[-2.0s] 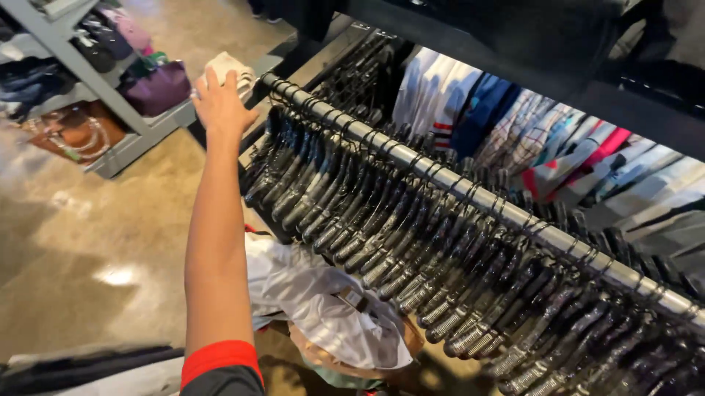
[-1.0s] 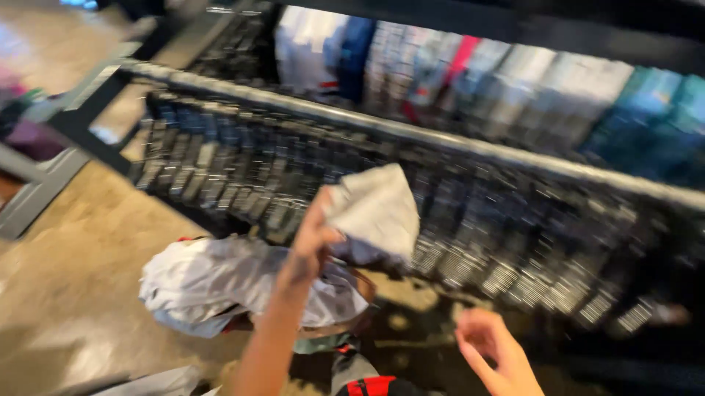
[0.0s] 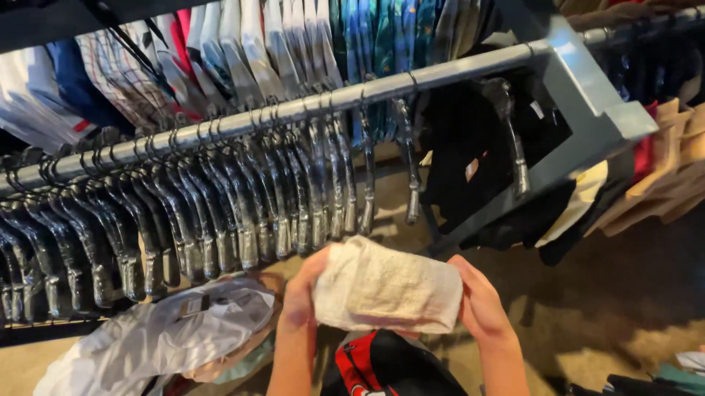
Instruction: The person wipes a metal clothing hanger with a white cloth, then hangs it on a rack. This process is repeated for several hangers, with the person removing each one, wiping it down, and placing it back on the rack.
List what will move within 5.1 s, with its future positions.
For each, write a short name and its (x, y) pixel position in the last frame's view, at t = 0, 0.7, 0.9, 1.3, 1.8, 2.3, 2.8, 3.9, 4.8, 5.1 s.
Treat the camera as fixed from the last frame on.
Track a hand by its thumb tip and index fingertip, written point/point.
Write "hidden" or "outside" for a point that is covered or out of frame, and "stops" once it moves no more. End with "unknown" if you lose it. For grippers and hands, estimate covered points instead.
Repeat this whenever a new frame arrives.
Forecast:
white cloth: (388, 288) (397, 276) (413, 287) (454, 229) (481, 229) (442, 251) (445, 250) (474, 192) (405, 161) (531, 170)
black plastic-wrapped hanger: (507, 119) (507, 119) (507, 119) (507, 119) (507, 119) (503, 100) (510, 114) (539, 217) (562, 225) (481, 251)
left hand: (328, 260)/(347, 250) (371, 242)/(380, 248) (392, 229)/(395, 231) (444, 214)/(432, 206) (453, 193)/(440, 183) (368, 217)/(360, 208) (355, 218)/(346, 207) (482, 177)/(472, 160) (463, 173)/(457, 171) (520, 176)/(519, 173)
right hand: (459, 263)/(449, 275) (439, 281)/(428, 263) (451, 266)/(448, 262) (467, 248)/(451, 213) (486, 204)/(479, 190) (494, 129)/(521, 97) (511, 147)/(517, 120) (570, 265)/(547, 236) (598, 280)/(571, 250) (528, 286)/(494, 267)

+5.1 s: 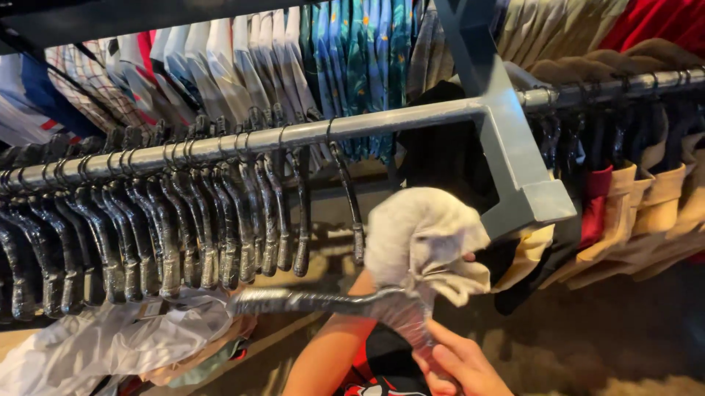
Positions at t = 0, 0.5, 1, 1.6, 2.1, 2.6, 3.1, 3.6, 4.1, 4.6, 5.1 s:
white cloth: (427, 242) (413, 253) (433, 233) (442, 293) (416, 313) (414, 247) (423, 304) (401, 280) (414, 261) (382, 282) (355, 330)
black plastic-wrapped hanger: (397, 308) (455, 300) (450, 255) (500, 240) (457, 244) (439, 213) (470, 214) (436, 201) (444, 179) (446, 168) (446, 168)
black plastic-wrapped hanger: (345, 178) (345, 178) (345, 178) (345, 178) (345, 178) (345, 178) (345, 178) (345, 178) (345, 178) (345, 178) (335, 189)
left hand: (412, 249)/(418, 242) (419, 239)/(415, 229) (448, 274)/(443, 243) (446, 336)/(450, 309) (420, 270)/(445, 289) (421, 288)/(433, 244) (426, 325)/(429, 303) (411, 304)/(417, 291) (435, 255)/(428, 241) (391, 295)/(380, 270) (342, 318)/(354, 297)
right hand: (439, 351)/(417, 323) (486, 352)/(457, 327) (472, 303)/(487, 276) (575, 234)/(566, 231) (535, 238)/(524, 233) (430, 253)/(427, 242) (470, 238)/(460, 235) (419, 232)/(460, 188) (428, 226)/(431, 211) (426, 246)/(448, 217) (346, 216)/(359, 197)

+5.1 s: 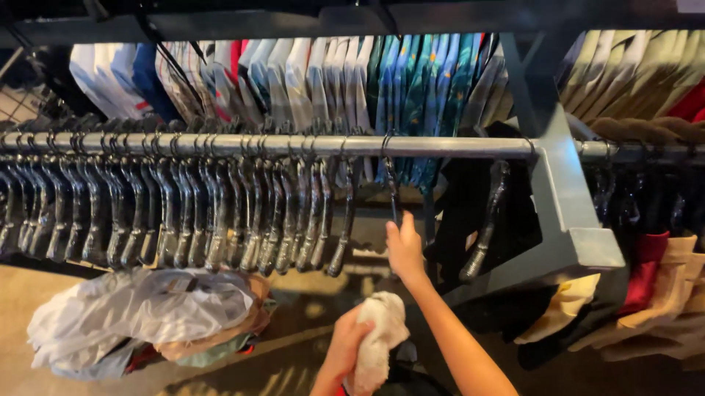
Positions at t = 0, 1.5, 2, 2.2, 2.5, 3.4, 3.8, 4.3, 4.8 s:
white cloth: (378, 335) (331, 177) (429, 235) (341, 177) (388, 209) (449, 303) (443, 338) (410, 373) (385, 351)
black plastic-wrapped hanger: (393, 192) (441, 299) (441, 291) (445, 294) (458, 288) (479, 305) (524, 306) (501, 297) (480, 276)
left hand: (368, 320)/(381, 304) (339, 209)/(337, 184) (403, 252)/(400, 234) (346, 193)/(339, 165) (368, 199)/(401, 196) (458, 301)/(451, 281) (436, 365)/(443, 342) (425, 347)/(431, 343) (388, 330)/(392, 336)
right hand: (388, 224)/(403, 210) (442, 368)/(415, 367) (444, 360)/(421, 363) (450, 362)/(429, 359) (459, 353)/(437, 359) (514, 317)/(496, 293) (568, 337)/(540, 323) (542, 307)/(522, 302) (505, 262)/(486, 257)

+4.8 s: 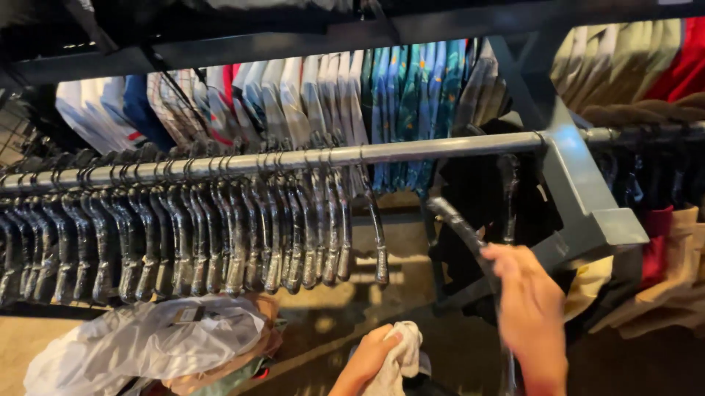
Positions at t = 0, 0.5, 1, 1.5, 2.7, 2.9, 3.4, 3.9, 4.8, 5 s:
white cloth: (399, 354) (398, 352) (390, 357) (380, 354) (354, 212) (326, 210) (362, 231) (377, 256) (405, 336) (434, 294)
black plastic-wrapped hanger: (492, 264) (480, 186) (495, 182) stops
black plastic-wrapped hanger: (373, 209) (373, 209) (373, 209) (383, 203) (446, 294) (449, 287) (441, 277) (431, 275) (438, 253) (449, 218)
left hand: (400, 333)/(404, 338) (397, 336)/(400, 342) (391, 337)/(393, 341) (382, 337)/(389, 326) (351, 218)/(341, 196) (350, 236)/(331, 215) (364, 235)/(360, 227) (412, 270)/(413, 270) (411, 373)/(411, 330) (443, 327)/(436, 292)
right hand: (515, 248)/(495, 246) (486, 156)/(471, 163) (467, 211)/(490, 185) (383, 235)/(389, 230) (454, 365)/(430, 365) (459, 360)/(434, 362) (457, 342)/(436, 355) (433, 316)/(432, 303) (458, 234)/(452, 240) (466, 183)/(459, 191)

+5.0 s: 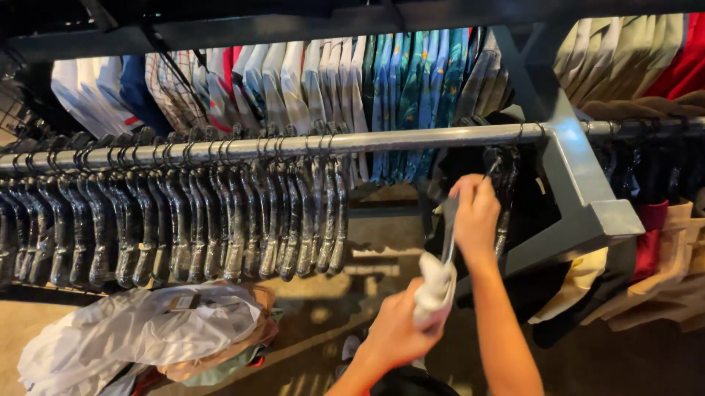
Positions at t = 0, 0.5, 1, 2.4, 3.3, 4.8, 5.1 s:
white cloth: (434, 290) (473, 253) (404, 301) (381, 240) (423, 254) (456, 288) (412, 365)
black plastic-wrapped hanger: (452, 215) (474, 186) (487, 180) stops
silvery plastic-wrapped hanger: (340, 198) (340, 198) (340, 198) (459, 271) (448, 282) (448, 238) (480, 244)
left hand: (443, 324)/(436, 288) (481, 276)/(467, 248) (408, 300)/(408, 294) (405, 239)/(399, 231) (431, 263)/(415, 246) (460, 314)/(453, 272) (432, 382)/(427, 367)
right hand: (467, 181)/(461, 189) (487, 157)/(481, 156) (370, 210)/(386, 190) (457, 312)/(438, 306) (450, 314)/(430, 316) (467, 256)/(468, 243) (485, 251)/(492, 234)

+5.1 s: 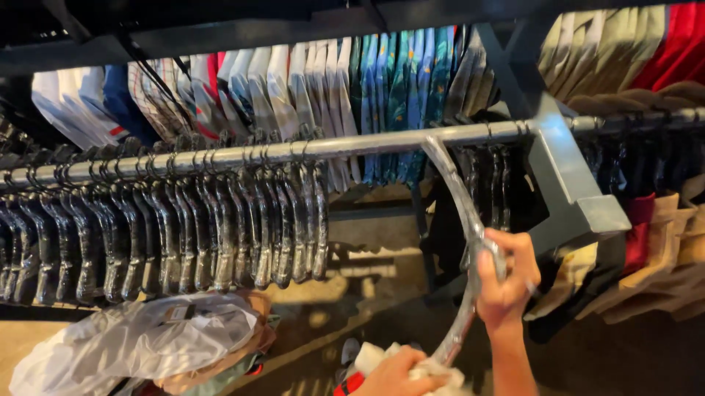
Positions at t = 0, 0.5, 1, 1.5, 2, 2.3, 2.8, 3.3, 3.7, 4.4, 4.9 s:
white cloth: (413, 369) (369, 301) (363, 306) (360, 308) (353, 318) (361, 311) (445, 265) (342, 195) (423, 277) (431, 312) (370, 331)
silvery plastic-wrapped hanger: (479, 247) (466, 194) (487, 184) (480, 181) stops
silvery plastic-wrapped hanger: (321, 201) (321, 201) (321, 201) (321, 201) (341, 197) (372, 203) (439, 264) (463, 282) (458, 258) (455, 254) (448, 220)
left hand: (434, 386)/(429, 370) (370, 316)/(363, 293) (362, 318)/(355, 299) (365, 321)/(353, 306) (357, 322)/(347, 317) (354, 303)/(357, 299) (440, 295)/(441, 262) (328, 183)/(337, 179) (419, 262)/(433, 254) (466, 371)/(438, 318) (377, 351)/(365, 329)
right hand: (485, 254)/(492, 236) (467, 189)/(469, 182) (489, 170)/(494, 184) (344, 236)/(361, 216) (358, 221)/(359, 215) (397, 251)/(390, 243) (453, 323)/(436, 321) (471, 336)/(448, 323) (464, 310)/(450, 298) (462, 290)/(457, 275) (463, 261)/(456, 264)

